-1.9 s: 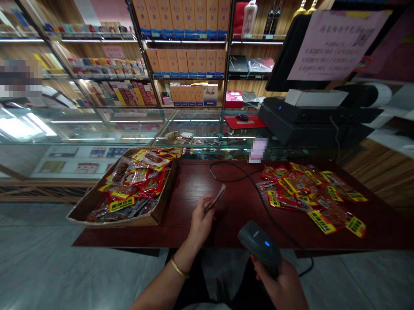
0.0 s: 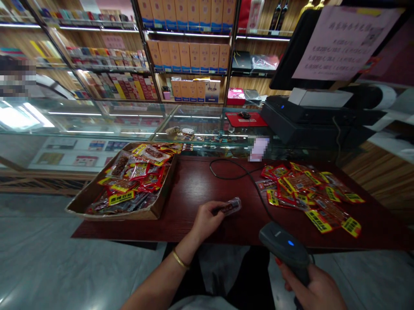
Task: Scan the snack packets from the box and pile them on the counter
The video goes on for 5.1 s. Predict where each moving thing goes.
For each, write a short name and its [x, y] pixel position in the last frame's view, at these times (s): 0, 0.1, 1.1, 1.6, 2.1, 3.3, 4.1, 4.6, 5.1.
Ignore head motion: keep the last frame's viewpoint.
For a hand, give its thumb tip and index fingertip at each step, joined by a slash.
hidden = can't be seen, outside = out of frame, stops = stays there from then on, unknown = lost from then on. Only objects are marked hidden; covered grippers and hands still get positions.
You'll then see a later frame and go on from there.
black handheld barcode scanner: [285, 247] [283, 247] [273, 237] [271, 240] [270, 243] [262, 242] [256, 241] [243, 241] [243, 239]
clear packet of brown snack: [230, 207] [230, 207] [231, 205] [305, 202] [300, 202] stops
small red snack packet: hidden hidden hidden hidden hidden [177, 182] [209, 200] [197, 191] [194, 192]
left hand: [221, 213]/[230, 205] [221, 213]/[229, 205] [225, 210]/[229, 199] [302, 211]/[307, 208] [155, 178]/[145, 167] [158, 181]/[154, 178] [201, 205]/[207, 194] [196, 196]/[193, 195] [197, 196]/[194, 191]
right hand: [279, 262]/[278, 267] [279, 263]/[278, 269] [268, 248]/[267, 252] unknown

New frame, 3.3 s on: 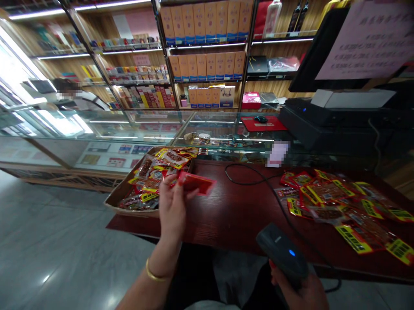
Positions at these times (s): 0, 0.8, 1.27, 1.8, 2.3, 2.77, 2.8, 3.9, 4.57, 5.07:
black handheld barcode scanner: [283, 252] [276, 250] [261, 249] [261, 246] [252, 239] [262, 251] [262, 249] [233, 219] [288, 224] [292, 223]
small red snack packet: [196, 183] [224, 204] [213, 194] [210, 195] [210, 195] [210, 194] [210, 194] [213, 193] [262, 184] [299, 175]
left hand: [180, 182]/[176, 179] [218, 208]/[223, 197] [212, 198]/[209, 197] [213, 199]/[210, 194] [213, 199]/[210, 194] [213, 198]/[210, 192] [214, 198]/[210, 193] [217, 200]/[213, 194] [261, 187]/[264, 183] [296, 183]/[306, 180]
right hand: [273, 266]/[271, 272] [267, 262]/[271, 278] [254, 261]/[260, 281] [254, 257]/[257, 273] [250, 251]/[247, 250] [257, 264]/[253, 258] [258, 262]/[253, 255] [233, 229]/[233, 225] [283, 227]/[273, 226] [286, 225]/[276, 225]

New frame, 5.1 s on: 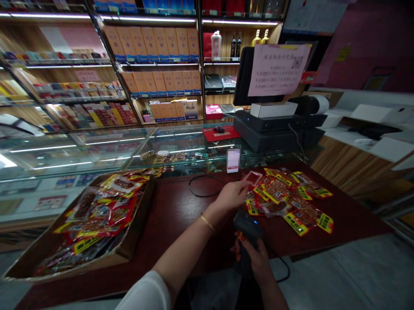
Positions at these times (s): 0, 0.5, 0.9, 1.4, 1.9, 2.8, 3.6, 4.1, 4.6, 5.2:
black handheld barcode scanner: [248, 231] [245, 232] [244, 232] [244, 232] [243, 231] [219, 250] [222, 256] [236, 235] [244, 236] [238, 238]
small red snack packet: hidden hidden hidden [114, 220] [185, 217] [191, 215] [185, 215] [206, 211] [227, 199] [254, 183]
right hand: [241, 235]/[236, 236] [238, 236]/[235, 236] [238, 237]/[235, 236] [238, 238]/[234, 236] [237, 237]/[234, 236] [212, 267]/[216, 276] [215, 275]/[219, 277] [227, 246]/[227, 247] [235, 242]/[232, 243] [230, 253]/[231, 253]

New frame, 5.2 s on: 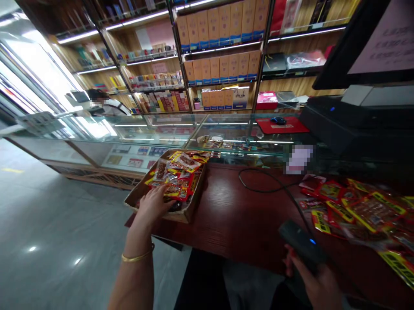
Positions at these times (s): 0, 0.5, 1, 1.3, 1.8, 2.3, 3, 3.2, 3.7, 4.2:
black handheld barcode scanner: [302, 245] [302, 245] [302, 243] [301, 244] [303, 264] [296, 266] [306, 247] [311, 247] [320, 254] [313, 250]
long yellow-edged snack packet: hidden [169, 186] [249, 206] [251, 210] [249, 202] [249, 201] [257, 201] [297, 190] [327, 185] [327, 185]
left hand: [173, 198]/[169, 185] [169, 183]/[170, 180] [245, 208]/[242, 200] [242, 219]/[253, 217] [240, 208]/[243, 201] [240, 207]/[240, 201] [251, 205]/[248, 194] [290, 194]/[278, 178] [238, 181]/[240, 170] [187, 192]/[180, 186]
right hand: [291, 256]/[287, 255] [291, 254]/[286, 253] [291, 250]/[285, 250] [290, 251]/[284, 252] [296, 279]/[297, 292] [289, 280]/[293, 297] [296, 255]/[289, 255] [302, 253]/[291, 248] [304, 259]/[296, 257] [299, 257]/[295, 259]

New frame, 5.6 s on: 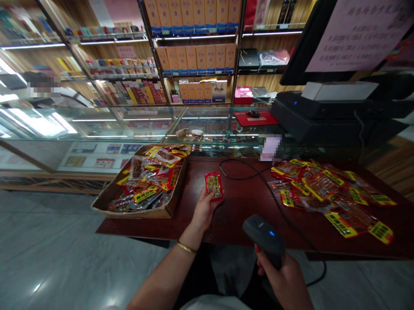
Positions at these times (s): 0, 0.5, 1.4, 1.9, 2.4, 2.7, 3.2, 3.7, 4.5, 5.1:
black handheld barcode scanner: [265, 237] [260, 232] [242, 214] [274, 215] [282, 217] [280, 218] [277, 218] [270, 218] [257, 230] [248, 221]
small red snack packet: [214, 187] [217, 187] [221, 188] [228, 190] [301, 173] stops
small red snack packet: hidden hidden hidden hidden hidden hidden [169, 175] [225, 192] [221, 195] [222, 196]
left hand: [217, 191]/[213, 184] [218, 190]/[215, 184] [221, 194]/[220, 185] [230, 191]/[229, 186] [286, 173]/[288, 166] [182, 172]/[182, 163] [169, 180]/[166, 184] [223, 193]/[223, 189] [222, 189]/[218, 186] [224, 190]/[219, 187]
right hand: [256, 249]/[258, 261] [254, 243]/[256, 255] [238, 221]/[238, 225] [265, 217]/[259, 217] [275, 220]/[267, 220] [272, 223]/[266, 222] [268, 224]/[263, 223] [262, 224]/[257, 225] [253, 242]/[252, 241] [246, 231]/[246, 231]

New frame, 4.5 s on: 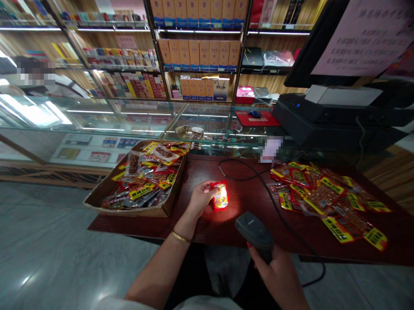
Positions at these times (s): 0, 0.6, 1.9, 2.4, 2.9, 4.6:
black handheld barcode scanner: [255, 233] [246, 224] [257, 217] [277, 220] [282, 224] [272, 222]
small red snack packet: [219, 195] [220, 197] [220, 196] [277, 171] [283, 175] [283, 175]
left hand: [221, 190]/[217, 187] [223, 191]/[218, 187] [222, 189]/[219, 188] [274, 167]/[270, 165] [217, 174]/[219, 168] unknown
right hand: [250, 245]/[249, 244] [244, 233]/[243, 234] [253, 227]/[252, 231] [272, 225]/[264, 227] [271, 228]/[265, 229] [264, 228]/[259, 229]

